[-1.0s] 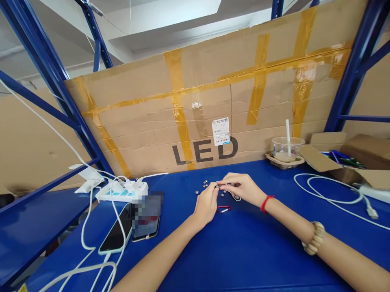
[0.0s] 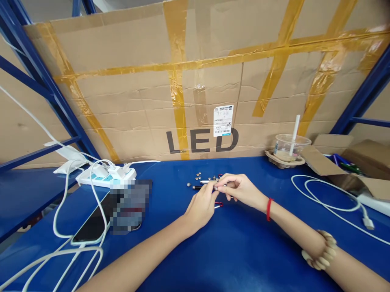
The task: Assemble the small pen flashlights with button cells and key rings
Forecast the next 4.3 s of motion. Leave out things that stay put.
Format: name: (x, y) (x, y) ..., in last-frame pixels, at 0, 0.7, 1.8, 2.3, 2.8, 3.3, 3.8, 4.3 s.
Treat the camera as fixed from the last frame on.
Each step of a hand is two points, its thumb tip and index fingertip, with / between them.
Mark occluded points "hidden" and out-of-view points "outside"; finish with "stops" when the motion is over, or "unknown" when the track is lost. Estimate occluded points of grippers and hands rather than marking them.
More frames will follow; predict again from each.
right hand: (218, 189)/(216, 188) (218, 183)/(217, 185) (219, 184)/(218, 185) (223, 192)/(226, 192) stops

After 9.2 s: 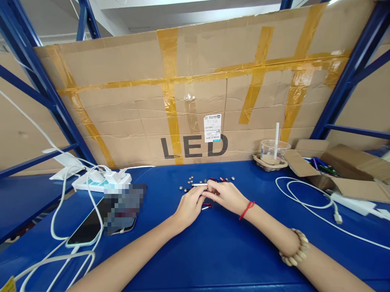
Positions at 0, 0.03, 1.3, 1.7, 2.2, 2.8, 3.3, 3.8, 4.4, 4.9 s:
right hand: (204, 192)/(213, 196) (204, 192)/(213, 196) (204, 193)/(214, 196) (204, 193)/(215, 196) (205, 193)/(213, 196) (208, 190)/(210, 193) (206, 189)/(207, 184) (208, 188)/(206, 189) (207, 189)/(202, 185) (207, 195)/(208, 195)

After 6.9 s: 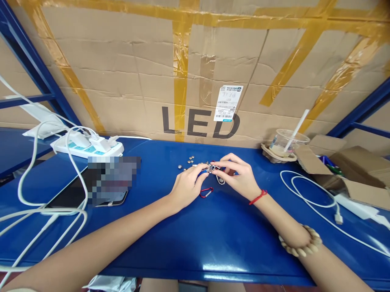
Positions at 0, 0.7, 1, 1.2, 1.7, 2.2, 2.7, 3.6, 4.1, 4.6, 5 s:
blue pen flashlight: (204, 171) (208, 172) (205, 173) (205, 172) (204, 173) (202, 174) (203, 174) (203, 176) stops
left hand: (206, 173)/(210, 168) (208, 174)/(215, 170) (207, 174)/(213, 171) (207, 174)/(213, 171) (207, 174)/(212, 170) (207, 175)/(212, 170) (208, 175)/(212, 172) (208, 175)/(212, 173) (208, 178)/(209, 179) (208, 180)/(208, 181) (207, 178)/(207, 182)
right hand: (215, 172)/(211, 164) (214, 174)/(212, 172) (212, 174)/(211, 173) (212, 174)/(211, 173) (213, 174)/(211, 174) (212, 175)/(210, 173) (212, 176)/(210, 174) (213, 177)/(211, 175) (211, 178)/(213, 180) stops

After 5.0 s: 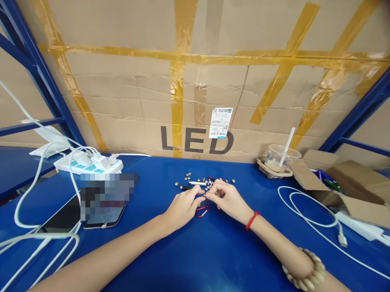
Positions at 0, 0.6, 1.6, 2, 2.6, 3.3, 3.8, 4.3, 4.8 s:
left hand: (203, 196)/(202, 201) (204, 195)/(206, 195) (204, 195)/(207, 195) (203, 195)/(207, 197) (204, 197)/(209, 198) stops
right hand: (205, 193)/(210, 199) (206, 191)/(212, 197) (206, 191)/(213, 198) (206, 191)/(214, 199) (214, 176)/(224, 195) (221, 173)/(231, 193) (220, 175)/(232, 195) (218, 178)/(229, 196) (219, 178)/(223, 187)

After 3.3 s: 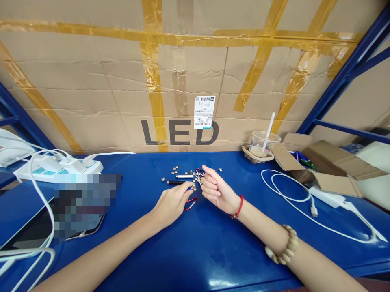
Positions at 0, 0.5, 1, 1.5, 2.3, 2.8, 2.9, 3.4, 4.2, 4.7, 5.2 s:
blue pen flashlight: (191, 188) (192, 189) (193, 189) (192, 190) (188, 184) (188, 184) (189, 186) (186, 181) (186, 182) (184, 189) (185, 192)
left hand: (191, 190)/(195, 190) (191, 191)/(196, 189) (192, 192)/(196, 191) (192, 192)/(196, 191) (187, 187)/(192, 185) (187, 185)/(192, 182) (189, 188)/(194, 185) (185, 184)/(189, 180) (185, 184)/(192, 180) (186, 189)/(189, 186) (190, 192)/(191, 190)
right hand: (204, 165)/(215, 183) (203, 167)/(216, 185) (201, 169)/(213, 186) (202, 170)/(207, 178) (190, 194)/(194, 189) (188, 187)/(191, 180) (186, 189)/(188, 181) (189, 181)/(186, 178) (191, 180)/(187, 175) (191, 189)/(188, 188) (188, 192)/(192, 193)

